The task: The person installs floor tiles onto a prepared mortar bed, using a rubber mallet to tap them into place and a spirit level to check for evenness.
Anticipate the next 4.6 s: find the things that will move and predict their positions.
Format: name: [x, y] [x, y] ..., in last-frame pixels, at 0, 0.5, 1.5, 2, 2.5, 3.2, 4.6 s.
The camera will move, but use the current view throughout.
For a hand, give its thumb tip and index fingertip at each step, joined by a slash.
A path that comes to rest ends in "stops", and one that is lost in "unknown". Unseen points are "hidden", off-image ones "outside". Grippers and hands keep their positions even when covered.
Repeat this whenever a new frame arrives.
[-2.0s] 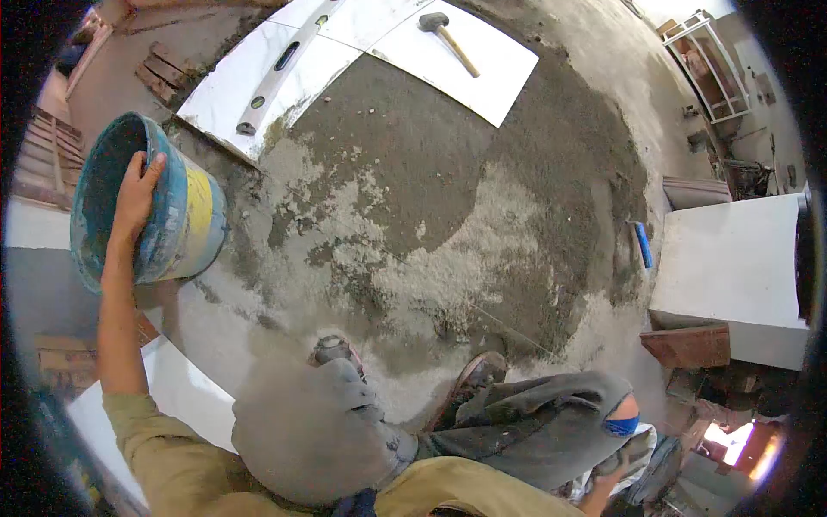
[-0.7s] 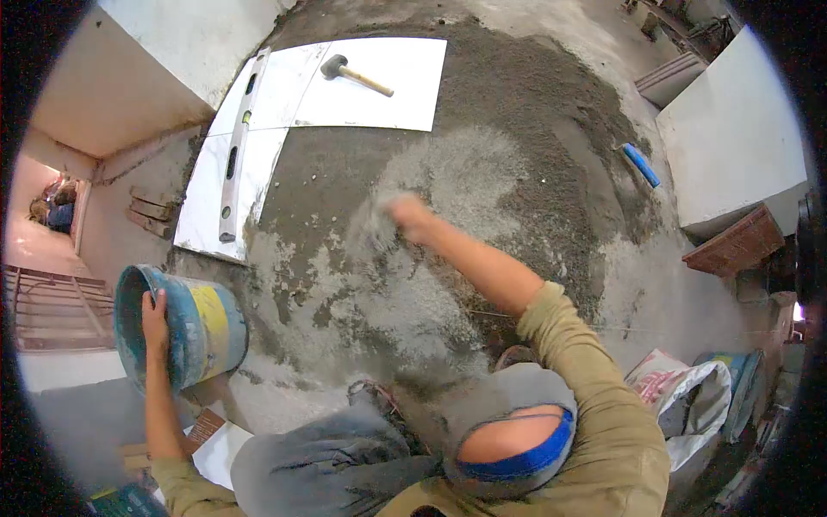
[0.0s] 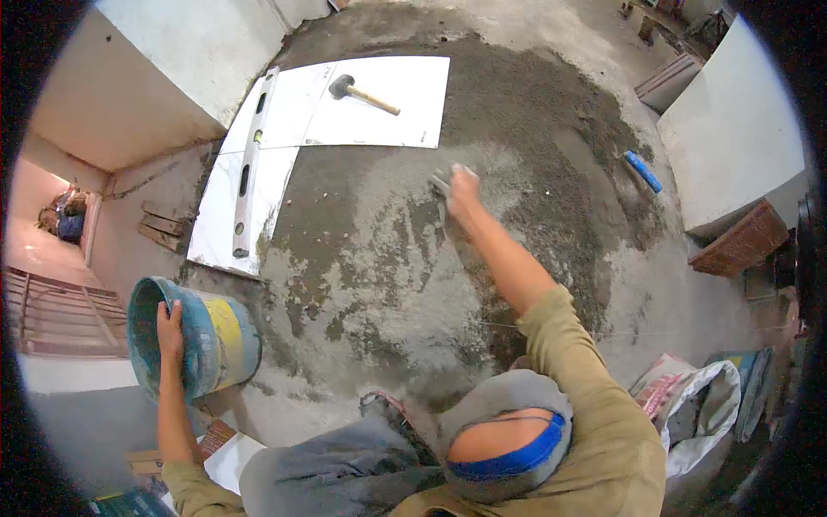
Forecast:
handful of grey cement powder: [446, 189] [391, 192] hidden hidden [710, 408] [417, 240] [324, 239]
right hand: [444, 167]/[441, 168] [382, 191]/[378, 192] [730, 370]/[736, 362] [676, 411]/[676, 405] [727, 391]/[720, 386] [406, 220]/[405, 225] [321, 245]/[320, 247]

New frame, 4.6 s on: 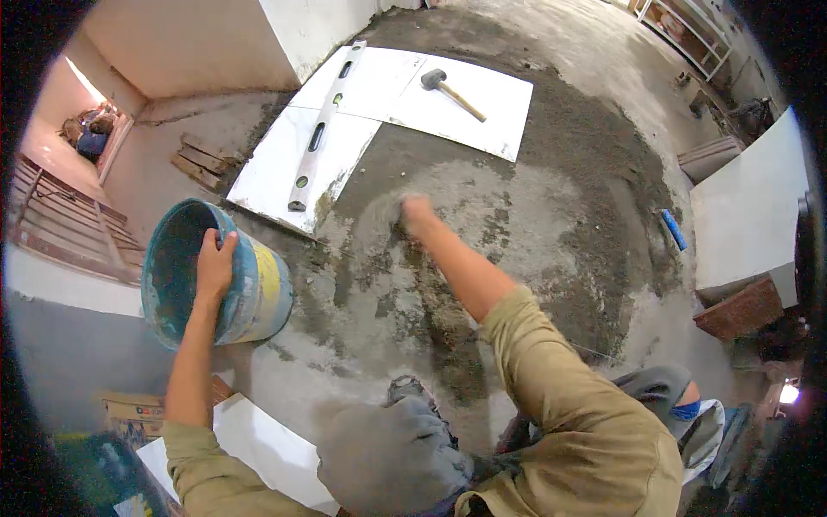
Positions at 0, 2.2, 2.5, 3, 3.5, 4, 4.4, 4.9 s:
handful of grey cement powder: [402, 215] [700, 440] [724, 315] [402, 243] [398, 243] [367, 239] [393, 212] [446, 182]
right hand: [397, 219]/[395, 220] [707, 437]/[702, 431] [727, 306]/[716, 304] [394, 220]/[390, 228] [383, 220]/[384, 229] [353, 222]/[355, 228] [380, 211]/[379, 210] [440, 183]/[438, 177]

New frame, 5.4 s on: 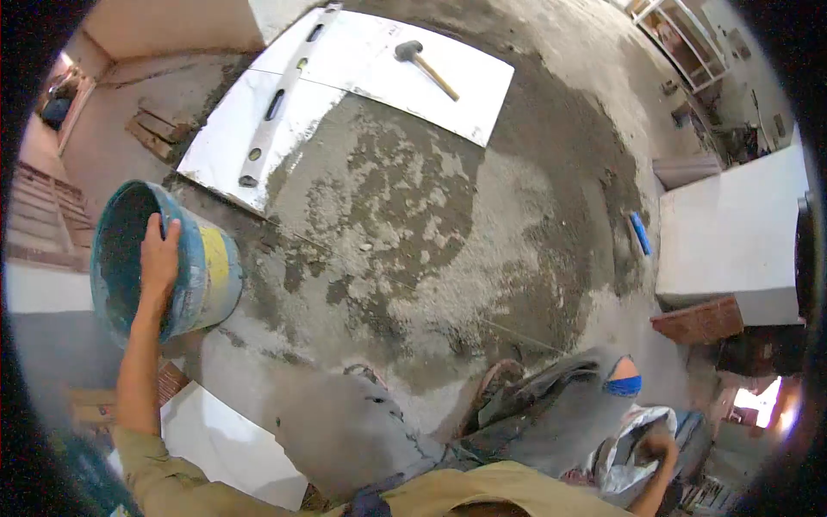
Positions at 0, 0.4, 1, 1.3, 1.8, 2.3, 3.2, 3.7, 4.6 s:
handful of grey cement powder: [513, 282] [582, 377] [626, 451] [680, 376] [396, 198] [399, 183] [462, 200] [400, 177] hidden
right hand: [659, 423]/[658, 423] [628, 423]/[627, 421] [641, 439]/[636, 435] [688, 362]/[680, 358] [385, 176]/[377, 185] [396, 161]/[393, 162] [463, 190]/[455, 187] [393, 184]/[400, 183] [627, 420]/[627, 416]

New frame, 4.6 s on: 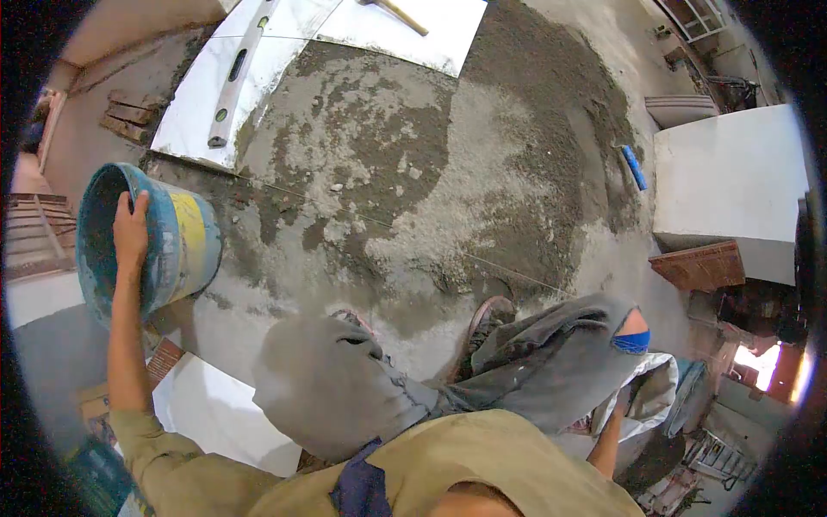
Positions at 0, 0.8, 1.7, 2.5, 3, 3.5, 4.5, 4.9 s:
handful of grey cement powder: hidden [679, 385] [431, 209] [469, 110] hidden hidden hidden hidden
right hand: [627, 365]/[627, 361] [686, 366]/[682, 360] [423, 195]/[426, 202] [457, 99]/[452, 100] [372, 118]/[370, 95] [654, 356]/[657, 353] [622, 364]/[624, 363] [625, 375]/[624, 371]

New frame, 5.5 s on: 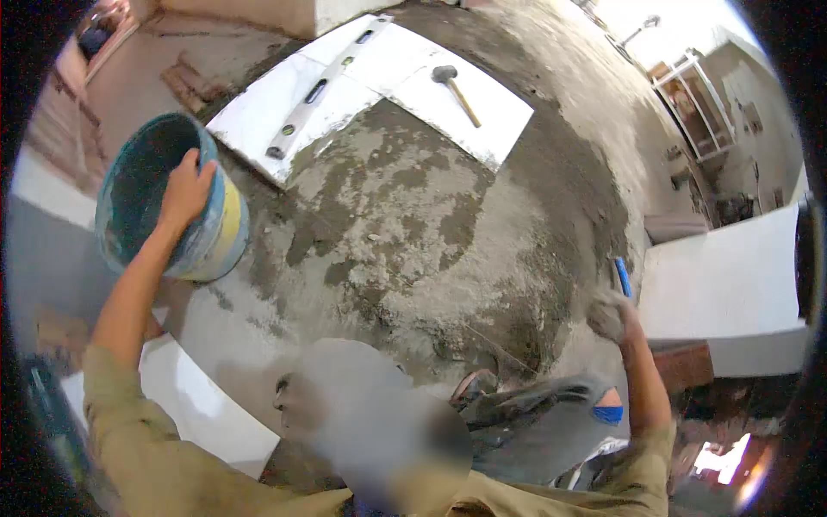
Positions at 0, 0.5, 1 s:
handful of grey cement powder: [605, 315] [385, 188] [372, 152]
right hand: [607, 299]/[603, 301] [379, 182]/[371, 176] [357, 147]/[359, 150]

